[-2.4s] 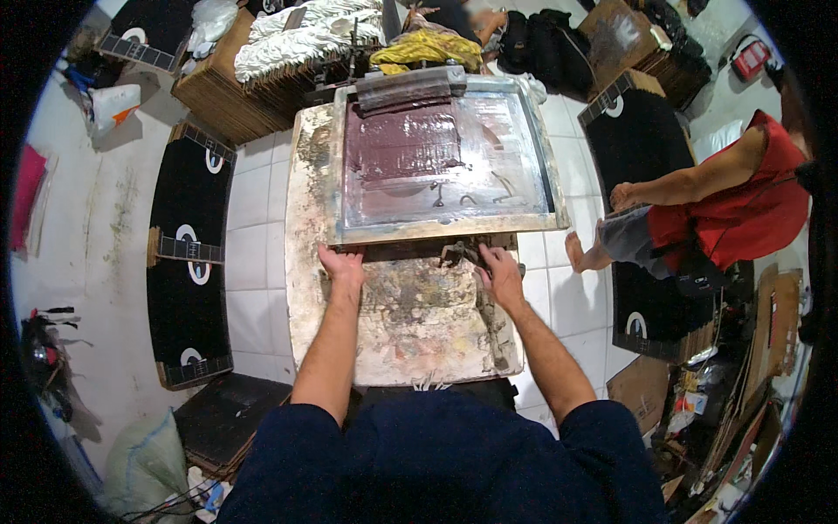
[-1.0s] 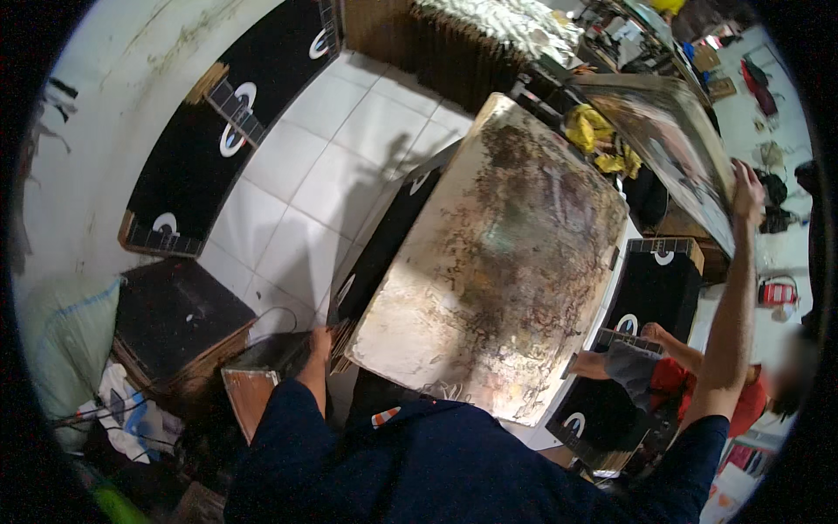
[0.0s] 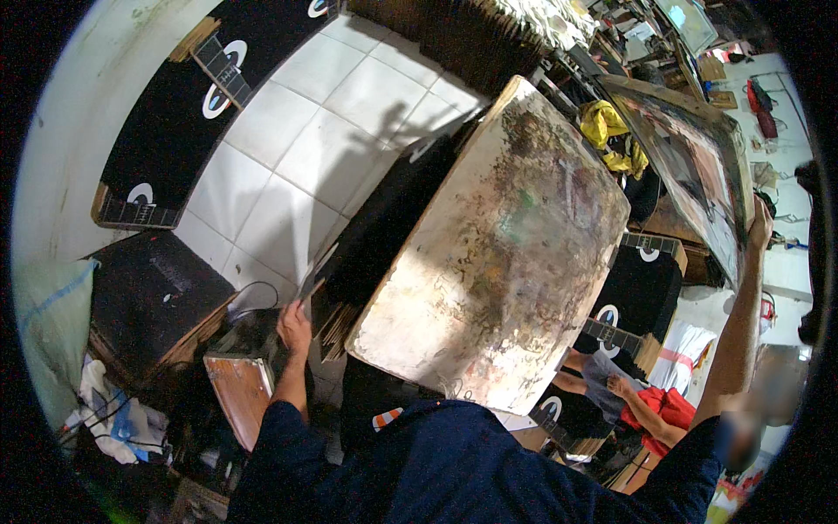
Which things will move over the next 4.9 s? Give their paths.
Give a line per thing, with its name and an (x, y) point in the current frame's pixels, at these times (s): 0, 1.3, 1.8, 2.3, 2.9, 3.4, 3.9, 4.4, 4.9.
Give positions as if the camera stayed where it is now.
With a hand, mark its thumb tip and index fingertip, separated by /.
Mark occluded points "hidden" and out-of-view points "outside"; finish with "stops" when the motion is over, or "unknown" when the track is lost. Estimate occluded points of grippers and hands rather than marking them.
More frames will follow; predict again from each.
wooden screen-printing frame: (681, 170) (698, 204) hidden hidden hidden hidden hidden (672, 165) (708, 230)
board with black eye-print fabric: (386, 212) (482, 262) (474, 244) (474, 244) (474, 244) (474, 244) (474, 244) (485, 258) (508, 285)
left hand: (301, 306)/(298, 300) (529, 416)/(546, 405) (272, 355)/(255, 350) (131, 404)/(117, 411) (109, 414)/(99, 417) (109, 415)/(103, 418) (153, 413)/(136, 416) (347, 303)/(338, 310) (328, 297)/(323, 319)
right hand: (758, 197)/(751, 190) (733, 179)/(730, 177) unknown

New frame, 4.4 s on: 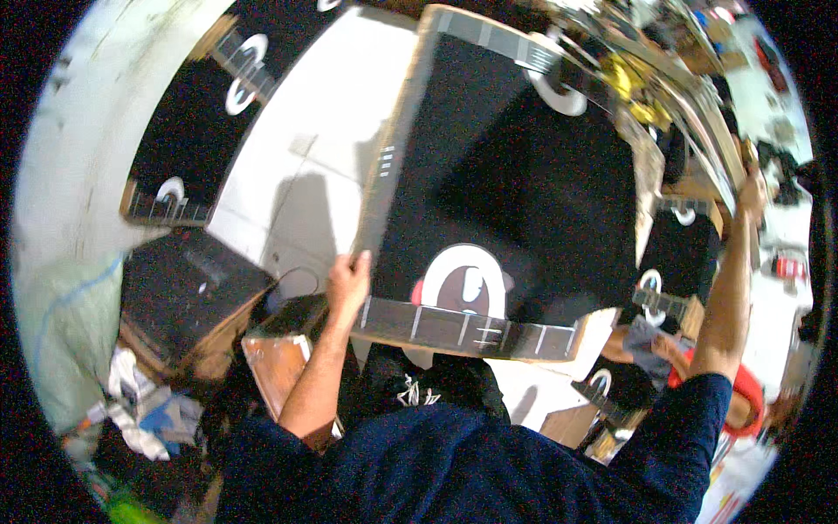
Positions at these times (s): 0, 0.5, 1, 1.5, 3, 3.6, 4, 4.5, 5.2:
wooden screen-printing frame: (683, 98) (731, 153) (720, 142) (708, 128) (730, 102) (732, 115) (731, 109) (731, 112) (709, 99)
board with black eye-print fabric: (504, 196) (530, 224) (539, 222) (537, 218) (576, 208) (550, 232) stops
left hand: (365, 250)/(358, 262) (346, 246)/(341, 269) (388, 252)/(376, 257) (401, 271)/(373, 250) (602, 142)/(596, 107) (599, 147)/(592, 111) (611, 159)/(624, 141) (629, 221)/(638, 204) (590, 323)/(608, 310)
right hand: (749, 166)/(753, 168) (767, 140)/(765, 146) (765, 125)/(766, 132) (770, 105)/(769, 113) (778, 106)/(772, 102) (778, 108)/(771, 106) (775, 109)/(769, 111) (776, 113)/(769, 116) (771, 115)/(763, 122)

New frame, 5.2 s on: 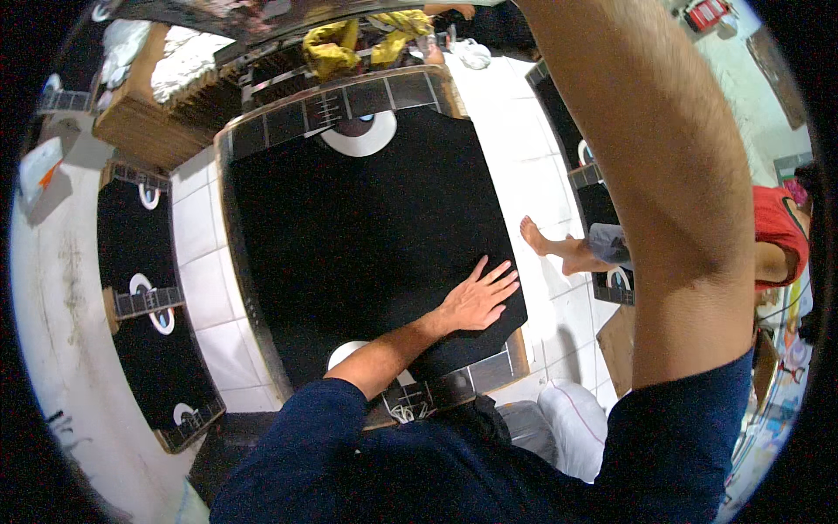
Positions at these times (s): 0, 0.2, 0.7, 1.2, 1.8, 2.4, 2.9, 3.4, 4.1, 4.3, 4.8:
wooden screen-printing frame: (288, 10) (380, 32) (396, 154) (386, 155) stops
squeegee: hidden hidden (351, 73) (349, 80) (369, 148) (350, 85) (346, 80) (367, 146) (352, 88) (356, 103) (348, 91)
left hand: (502, 302)/(513, 273) (389, 221)/(355, 184) (321, 289)/(315, 293) (351, 283)/(294, 261) stops
right hand: outside outside (400, 139)/(407, 113) (363, 83)/(352, 61) (384, 153)/(373, 138) (359, 92)/(353, 79) (355, 84)/(348, 74) (385, 151)/(374, 138) (363, 102)/(356, 84) (367, 110)/(359, 96) (359, 91)/(351, 84)

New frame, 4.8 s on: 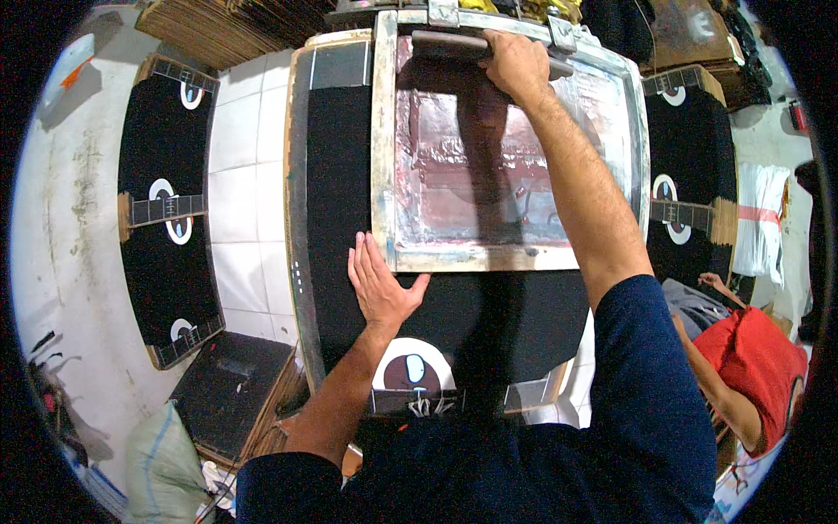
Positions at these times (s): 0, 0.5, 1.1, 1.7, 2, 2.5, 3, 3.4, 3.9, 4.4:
wooden screen-printing frame: (508, 147) (513, 145) (509, 146) (510, 146) (513, 147) (541, 185) outside outside outside outside
squeegee: (491, 52) (494, 136) (497, 119) (488, 109) (498, 150) (537, 142) outside hidden hidden hidden
board with black eye-print fabric: hidden hidden hidden hidden hidden hidden hidden (328, 247) (326, 257) (245, 302)
left hand: (426, 271)/(367, 234) (425, 261)/(363, 221) (426, 264)/(365, 235) (422, 265)/(363, 237) (421, 260)/(363, 232) (440, 261)/(302, 188) (322, 304)/(322, 303) (339, 337)/(335, 327) (306, 349)/(303, 345) (190, 294)/(195, 306)
right hand: (495, 54)/(486, 41) (503, 142)/(493, 127) (504, 135)/(499, 107) (497, 115)/(491, 97) (509, 156)/(495, 138) (579, 179)/(579, 153) unknown

